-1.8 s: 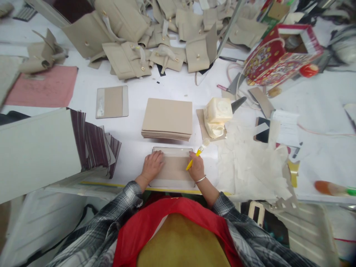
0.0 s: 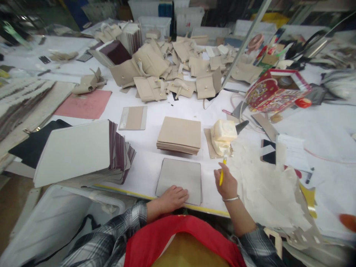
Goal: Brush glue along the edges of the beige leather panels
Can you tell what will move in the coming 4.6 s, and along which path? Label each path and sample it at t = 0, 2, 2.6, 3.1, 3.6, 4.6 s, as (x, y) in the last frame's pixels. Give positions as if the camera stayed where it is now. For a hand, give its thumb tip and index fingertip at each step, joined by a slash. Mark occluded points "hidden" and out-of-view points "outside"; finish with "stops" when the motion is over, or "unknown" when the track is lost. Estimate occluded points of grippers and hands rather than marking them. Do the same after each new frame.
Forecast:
yellow glue brush: (223, 172) (165, 127) (204, 139) (221, 161) (214, 184) (204, 182)
grey panel with dark edges: (180, 180) (179, 197) stops
beige rectangular panel: (180, 132) (180, 132) (180, 131) (180, 130) (183, 175) (178, 175)
left hand: (184, 201)/(188, 196) (186, 144)/(188, 142) (187, 147)/(185, 141) (176, 147)/(175, 142) (161, 177)/(162, 178) (161, 176)/(159, 180)
right hand: (215, 169)/(217, 163) (162, 126)/(162, 129) (201, 139)/(200, 138) (216, 159)/(215, 156) (206, 183)/(206, 182) (199, 184)/(198, 183)

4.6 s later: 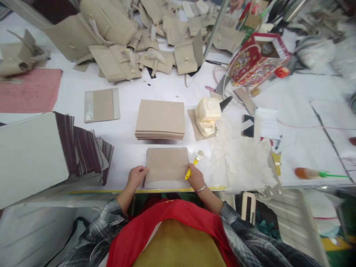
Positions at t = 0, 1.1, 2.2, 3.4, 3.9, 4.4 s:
yellow glue brush: (193, 167) (202, 159) (202, 157) (225, 156) (221, 158) (217, 167)
left hand: (149, 169)/(147, 173) (149, 166)/(144, 163) (177, 176)/(177, 164) (169, 175)/(171, 166) (175, 174)/(177, 166) (201, 176)/(196, 178)
right hand: (189, 170)/(188, 168) (189, 166)/(195, 162) (199, 153)/(198, 155) (219, 158)/(218, 155) (215, 159)/(214, 159) (204, 170)/(209, 164)

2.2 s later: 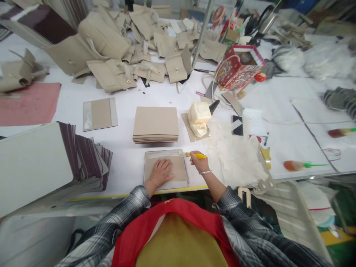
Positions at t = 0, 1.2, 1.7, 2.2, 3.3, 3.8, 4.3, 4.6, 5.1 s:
yellow glue brush: (195, 155) (217, 153) (213, 156) (208, 163) (187, 152) (186, 152) (186, 151) (182, 154) (182, 159)
thin white strip: hidden hidden hidden (193, 165) (165, 155) stops
left hand: (173, 175)/(172, 165) (165, 175)/(167, 166) (171, 174)/(173, 166) (194, 173)/(191, 175) (149, 155)/(146, 154) (149, 155)/(144, 152) (148, 155)/(144, 150) (151, 168)/(151, 161) (46, 200)/(49, 178)
right hand: (191, 152)/(191, 154) (211, 156)/(211, 154) (207, 157)/(207, 157) (196, 166)/(201, 161) (179, 155)/(181, 152) (179, 155)/(181, 152) (180, 154)/(182, 151) (179, 161)/(177, 156) (170, 164)/(170, 155)

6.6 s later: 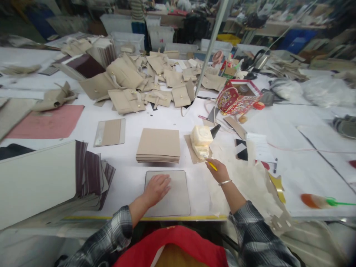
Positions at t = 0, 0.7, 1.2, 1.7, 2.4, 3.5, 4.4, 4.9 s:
yellow glue brush: (210, 163) (153, 138) (163, 126) (188, 153) (191, 170) (190, 189) (189, 186) (188, 183)
beige rectangular panel: (159, 143) (159, 143) (159, 143) (159, 143) (157, 152) (165, 187) stops
left hand: (168, 187)/(172, 180) (163, 157)/(164, 153) (162, 157)/(164, 152) (163, 159)/(162, 154) (152, 171)/(147, 162) (144, 193)/(144, 196) stops
right hand: (205, 162)/(205, 159) (149, 138)/(152, 140) (160, 124)/(161, 127) (183, 150)/(183, 153) (181, 167)/(184, 165) (184, 189)/(185, 188) stops

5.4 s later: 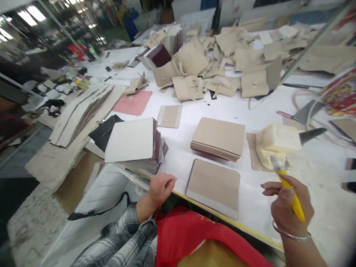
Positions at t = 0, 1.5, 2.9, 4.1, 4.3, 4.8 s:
yellow glue brush: hidden (215, 169) (262, 199) (242, 176) (242, 174) (243, 174)
thin white strip: hidden hidden (232, 190) (214, 170) stops
left hand: (173, 179)/(173, 180) (200, 193)/(203, 188) (232, 189)/(227, 187) (198, 165)/(197, 165) (198, 165)/(195, 161) (199, 164)/(195, 160)

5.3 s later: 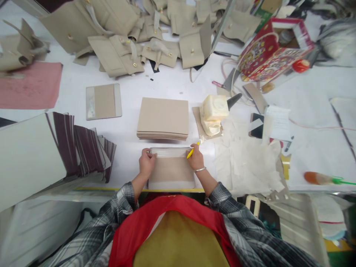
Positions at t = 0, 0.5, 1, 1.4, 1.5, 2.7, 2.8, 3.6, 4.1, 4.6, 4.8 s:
yellow glue brush: (194, 149) (209, 151) (165, 173) (197, 174) (199, 173) (169, 153) (183, 152) (176, 154) (199, 184) (222, 156) (208, 143)
grey panel with dark edges: (27, 156) (27, 156) (60, 202) (167, 175) (169, 173) (172, 169) stops
left hand: (155, 154)/(150, 150) (121, 176)/(113, 171) (92, 219)/(100, 206) (175, 198)/(183, 194) (176, 197)/(183, 193) (174, 184)/(174, 171) (174, 183)/(175, 171) (182, 194)/(186, 186) (181, 190)/(187, 183) (173, 142)/(173, 124) (165, 137)/(167, 125)
right hand: (188, 152)/(190, 146) (195, 151)/(200, 146) (156, 185)/(157, 175) (191, 175)/(192, 173) (193, 174)/(194, 172) (166, 150)/(167, 152) (179, 151)/(180, 152) (173, 152)/(173, 153) (195, 184)/(192, 181) (217, 155)/(214, 144) (203, 138)/(202, 133)

